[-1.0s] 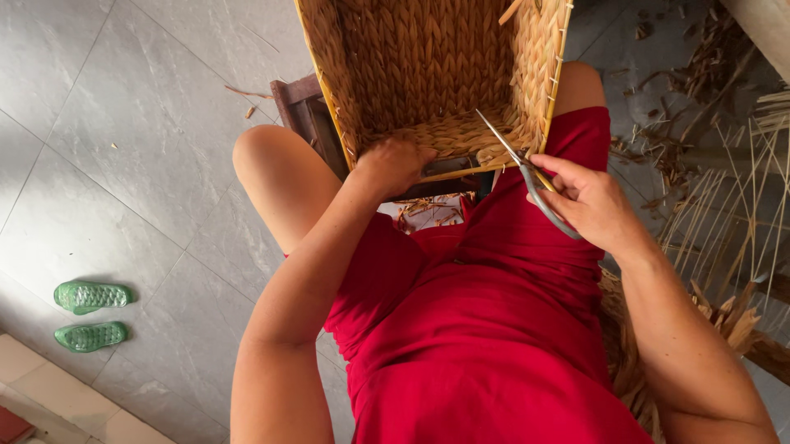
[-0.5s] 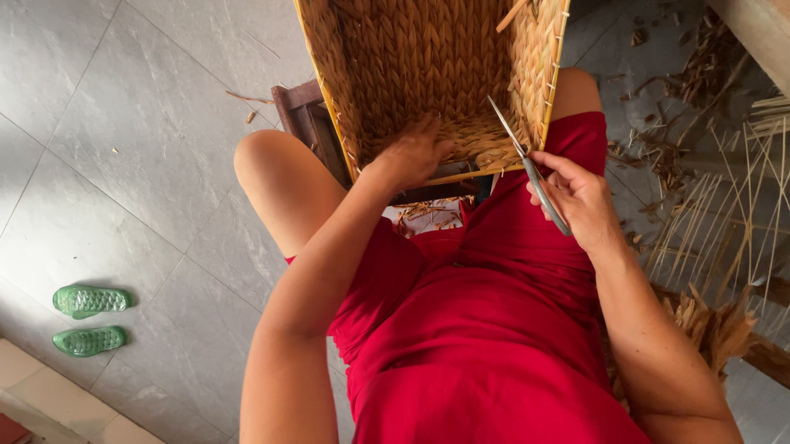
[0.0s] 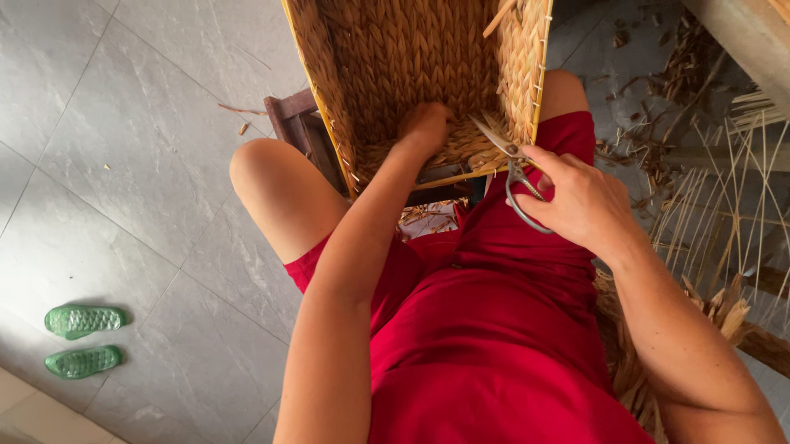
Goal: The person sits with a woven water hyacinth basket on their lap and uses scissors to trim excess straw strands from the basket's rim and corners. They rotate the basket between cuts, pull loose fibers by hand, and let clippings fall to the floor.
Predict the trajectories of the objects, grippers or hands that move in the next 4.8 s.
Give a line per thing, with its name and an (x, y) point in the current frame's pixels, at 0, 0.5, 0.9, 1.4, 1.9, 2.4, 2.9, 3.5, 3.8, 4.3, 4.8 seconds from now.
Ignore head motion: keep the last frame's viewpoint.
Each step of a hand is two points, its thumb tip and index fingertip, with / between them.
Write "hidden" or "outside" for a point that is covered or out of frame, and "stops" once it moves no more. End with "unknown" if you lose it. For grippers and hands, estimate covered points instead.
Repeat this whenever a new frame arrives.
woven water hyacinth basket: (417, 74) (417, 74) (417, 74) (417, 74) (417, 74) (417, 74) (417, 74) (420, 30) (407, 6) (402, 53) (411, 88)
grey-handled scissors: (515, 165) (488, 166) (486, 165) (484, 165) (559, 162) (534, 174) (529, 167) (537, 158) (542, 153) (610, 165) (569, 180)
small straw clipping: hidden hidden hidden hidden (461, 79) (463, 249) hidden hidden hidden hidden hidden
left hand: (451, 129)/(454, 122) (453, 115)/(454, 116) (456, 113)/(459, 114) (463, 109)/(464, 111) (438, 94)/(441, 91) (444, 262)/(444, 239) (434, 240)/(438, 207) (429, 145)/(436, 142) (425, 146)/(435, 140) (321, 196)/(325, 181) (270, 119)/(272, 94)
right hand: (520, 200)/(527, 150) (490, 179)/(512, 157) (488, 166)/(513, 157) (486, 163)/(504, 153) (571, 180)/(565, 142) (537, 199)/(541, 165) (532, 194)/(535, 159) (540, 183)/(540, 146) (543, 180)/(546, 142) (602, 204)/(613, 159) (573, 211)/(575, 172)

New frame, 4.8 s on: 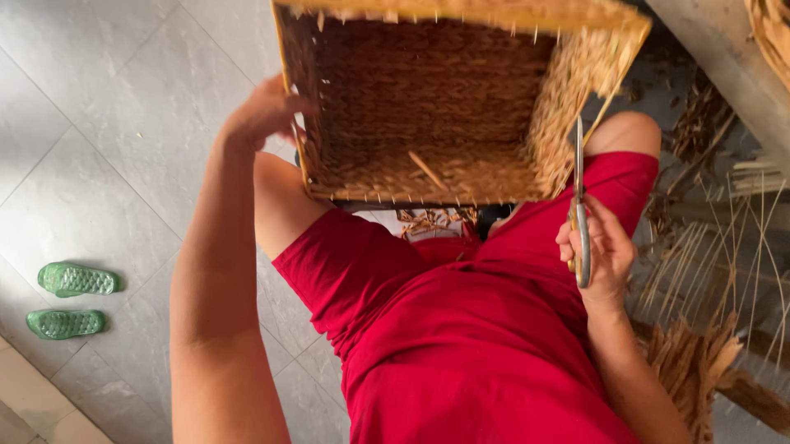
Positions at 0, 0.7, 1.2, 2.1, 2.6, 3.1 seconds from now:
woven water hyacinth basket: (444, 99) (420, 84) (449, 74) (451, 59) (435, 51) (440, 53)
grey-handled scissors: (579, 203) (558, 196) (561, 196) (558, 193) (548, 188) (646, 102)
left hand: (312, 104)/(317, 85) (296, 113)/(303, 88) (306, 62)/(309, 34) (316, 77)/(316, 56) (301, 82)/(310, 73) (304, 86)/(314, 74)
right hand: (579, 233)/(585, 197) (557, 216)/(565, 192) (560, 215)/(566, 195) (549, 212)/(561, 191) (541, 210)/(553, 186) (603, 119)/(641, 98)

